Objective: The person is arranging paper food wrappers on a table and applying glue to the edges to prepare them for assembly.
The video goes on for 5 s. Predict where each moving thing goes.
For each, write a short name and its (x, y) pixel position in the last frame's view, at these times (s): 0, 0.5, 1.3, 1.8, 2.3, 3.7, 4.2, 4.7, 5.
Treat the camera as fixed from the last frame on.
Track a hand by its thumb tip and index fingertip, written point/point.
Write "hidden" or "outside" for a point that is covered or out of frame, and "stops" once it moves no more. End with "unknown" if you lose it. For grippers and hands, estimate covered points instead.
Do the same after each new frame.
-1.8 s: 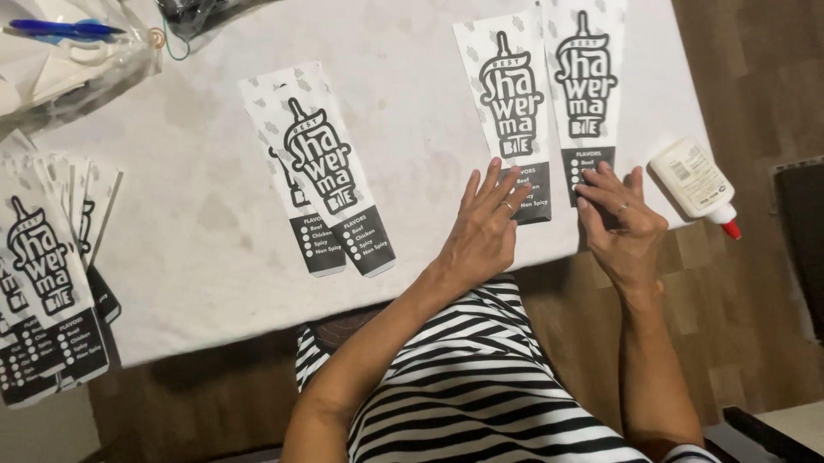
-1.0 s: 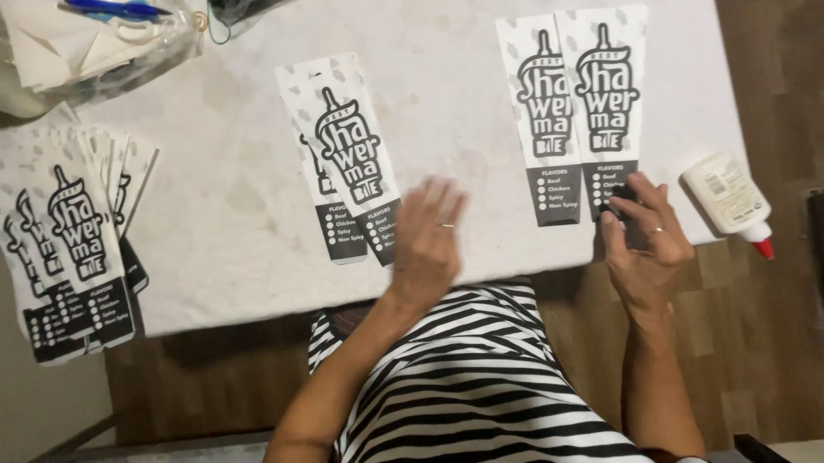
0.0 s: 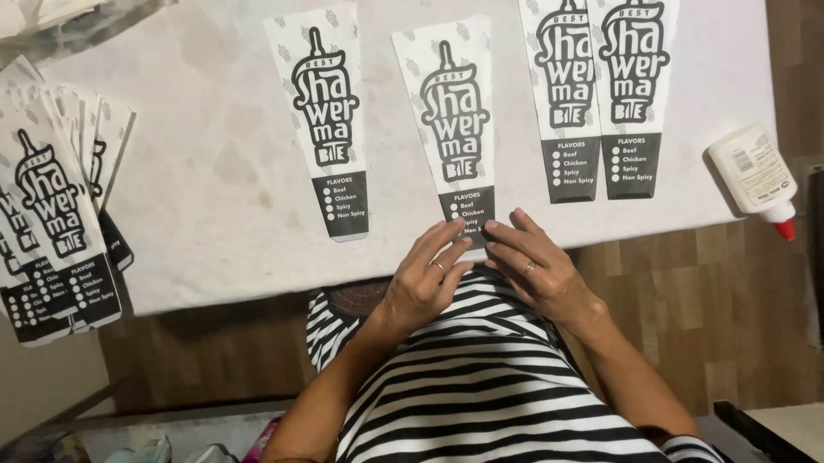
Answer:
printed shawarma wrapper: (455, 136) (453, 142) (454, 140) (499, 100) (513, 89) stops
printed shawarma wrapper: (326, 122) (326, 122) (326, 122) (326, 122) (326, 122) (452, 92) (451, 95) (423, 110) (429, 108)
left hand: (475, 262)/(472, 240) (469, 250)/(463, 249) (462, 249)/(467, 234) (500, 213)/(510, 173) (489, 199)/(504, 166) (464, 214)/(462, 197) (464, 202)/(459, 196) (311, 196)/(315, 177) (75, 278)/(27, 239)
right hand: (484, 259)/(485, 248) (481, 247)/(489, 250) (486, 241)/(485, 235) (557, 196)/(559, 180) (559, 195)/(562, 176) (478, 212)/(480, 206) (474, 201)/(484, 199) (473, 203)/(462, 193) (474, 208)/(455, 194)

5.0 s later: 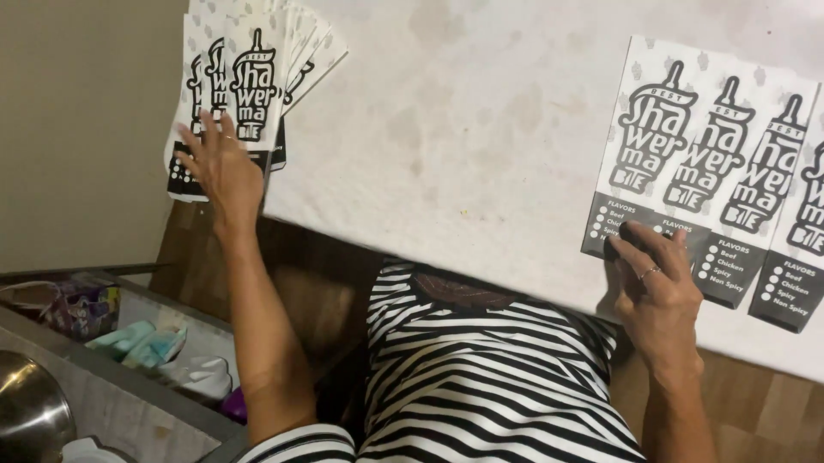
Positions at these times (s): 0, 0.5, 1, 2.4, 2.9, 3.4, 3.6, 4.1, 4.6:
printed shawarma wrapper: hidden (493, 126) (577, 138) (584, 139) (582, 141) (583, 139) (585, 140) (590, 140) (591, 142)
left hand: (238, 163)/(225, 115) (489, 173)/(467, 128) (576, 189)/(557, 142) (554, 255)/(558, 224) (555, 242)/(543, 235) (554, 240)/(546, 227) (544, 234)/(554, 222) (547, 235)/(571, 220) (485, 208)/(498, 182)
right hand: (618, 260)/(614, 239) (619, 269)/(609, 239) (619, 273)/(607, 241) (562, 250)/(569, 234) (565, 244)/(570, 246) (562, 241)/(568, 238) (571, 241)/(570, 234) (611, 257)/(612, 241) (558, 242)/(562, 224)

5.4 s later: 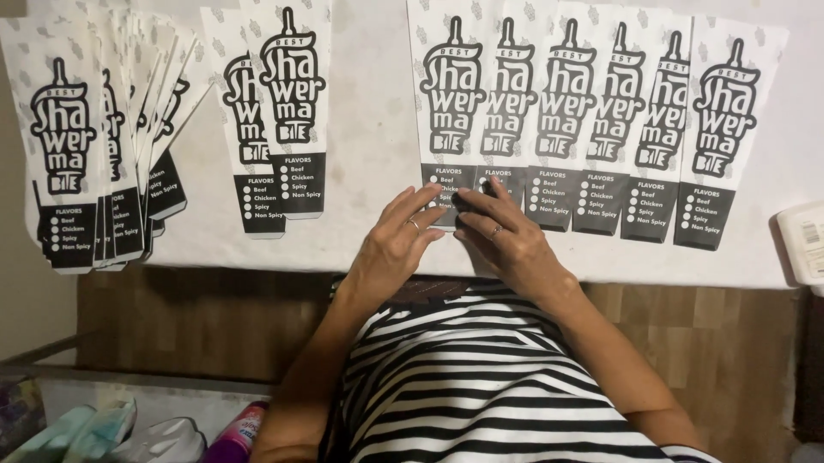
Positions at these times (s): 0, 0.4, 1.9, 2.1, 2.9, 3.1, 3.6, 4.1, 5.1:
printed shawarma wrapper: (294, 103) (294, 103) (396, 109) (397, 111) (396, 109) (399, 110) (392, 108) stops
printed shawarma wrapper: (246, 122) (246, 122) (246, 122) (246, 122) (246, 122) (246, 122) (291, 107) (334, 105) (344, 109)
left hand: (447, 233)/(447, 210) (444, 221)/(438, 219) (398, 230)/(398, 200) (391, 229)/(393, 213) (388, 213)/(383, 208) (384, 215)/(384, 208) (312, 202)/(305, 171) (351, 216)/(342, 188) (340, 213)/(329, 209)
right hand: (457, 228)/(459, 217) (457, 220)/(461, 219) (426, 225)/(413, 211) (409, 228)/(408, 218) (399, 215)/(407, 211) (397, 214)/(405, 206) (411, 218)/(381, 205) (385, 218)/(361, 200) (356, 217)/(360, 216)

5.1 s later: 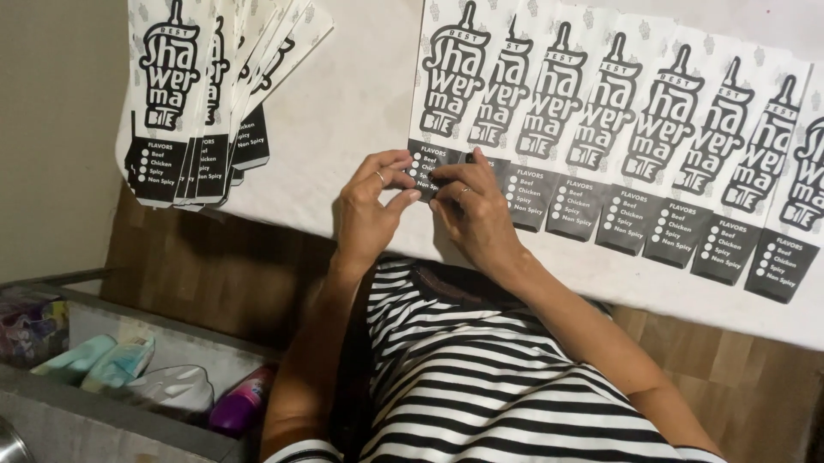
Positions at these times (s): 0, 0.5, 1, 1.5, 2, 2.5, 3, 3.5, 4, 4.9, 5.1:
printed shawarma wrapper: (448, 94) (452, 95) (447, 86) (431, 85) (431, 85) (431, 85) (431, 85) (431, 85) (431, 85) (431, 85) (446, 91)
printed shawarma wrapper: hidden hidden hidden hidden hidden hidden hidden (150, 76) (209, 72) (391, 82) (390, 82)
left hand: (421, 195)/(413, 189) (418, 197)/(415, 179) (411, 191)/(411, 173) (394, 183)/(389, 164) (235, 126)/(232, 115) (212, 120)/(203, 108) (226, 121)/(218, 110) (214, 112)/(206, 100) (268, 104)/(239, 75) (391, 141)/(383, 97) (390, 141)/(376, 97)
right hand: (432, 201)/(438, 201) (434, 203)/(436, 197) (579, 279)/(559, 250) (570, 267)/(564, 244) (573, 279)/(574, 259) (557, 287)/(563, 271) (554, 306)/(562, 297) (551, 300)/(557, 297) (541, 300)/(544, 304) (472, 222)/(460, 186) (416, 208)/(425, 164)

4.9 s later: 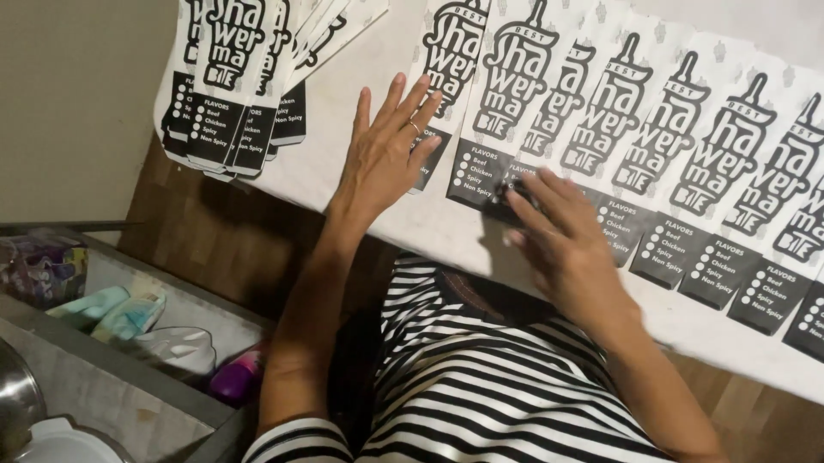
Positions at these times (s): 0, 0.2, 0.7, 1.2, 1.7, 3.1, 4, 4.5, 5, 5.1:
printed shawarma wrapper: (447, 77) (445, 77) (439, 74) (437, 73) (436, 74) (495, 92) (451, 90) stops
printed shawarma wrapper: hidden hidden hidden hidden hidden (252, 49) (386, 53) stops
left hand: (437, 139)/(437, 91) (436, 138)/(429, 90) (429, 140)/(413, 93) (397, 189)/(403, 164) (399, 179)/(398, 175) (294, 74)/(290, 60) (387, 110)/(388, 66) (355, 158)/(357, 140) (352, 168)/(351, 162) (354, 165)/(350, 161)
right hand: (513, 236)/(508, 198) (454, 212)/(470, 168) (449, 207)/(461, 163) (409, 193)/(417, 187) (413, 185)/(420, 186) (417, 187)/(415, 173) (416, 183)/(406, 164) (394, 178)/(387, 163) (362, 170)/(369, 171) (364, 168)/(371, 170)

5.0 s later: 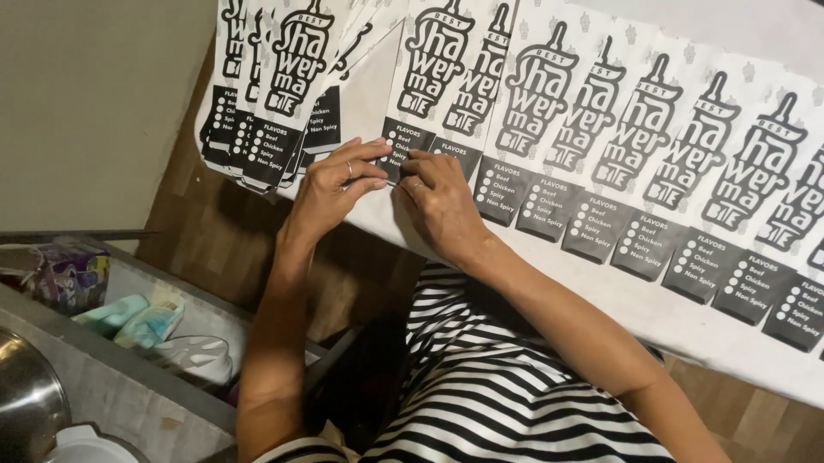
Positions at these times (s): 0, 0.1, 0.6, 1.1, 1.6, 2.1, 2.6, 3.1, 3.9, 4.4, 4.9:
printed shawarma wrapper: (427, 75) (427, 74) (438, 78) (470, 108) stops
left hand: (388, 183)/(388, 177) (391, 180)/(387, 177) (388, 170)/(400, 166) (544, 220)/(577, 220) outside (803, 371)/outside (800, 374)/outside (804, 377)/outside (819, 362)/outside (793, 337)/outside (792, 335)/outside
right hand: (398, 185)/(405, 185) (399, 182)/(406, 185) (409, 184)/(410, 180) outside outside outside outside outside outside outside outside

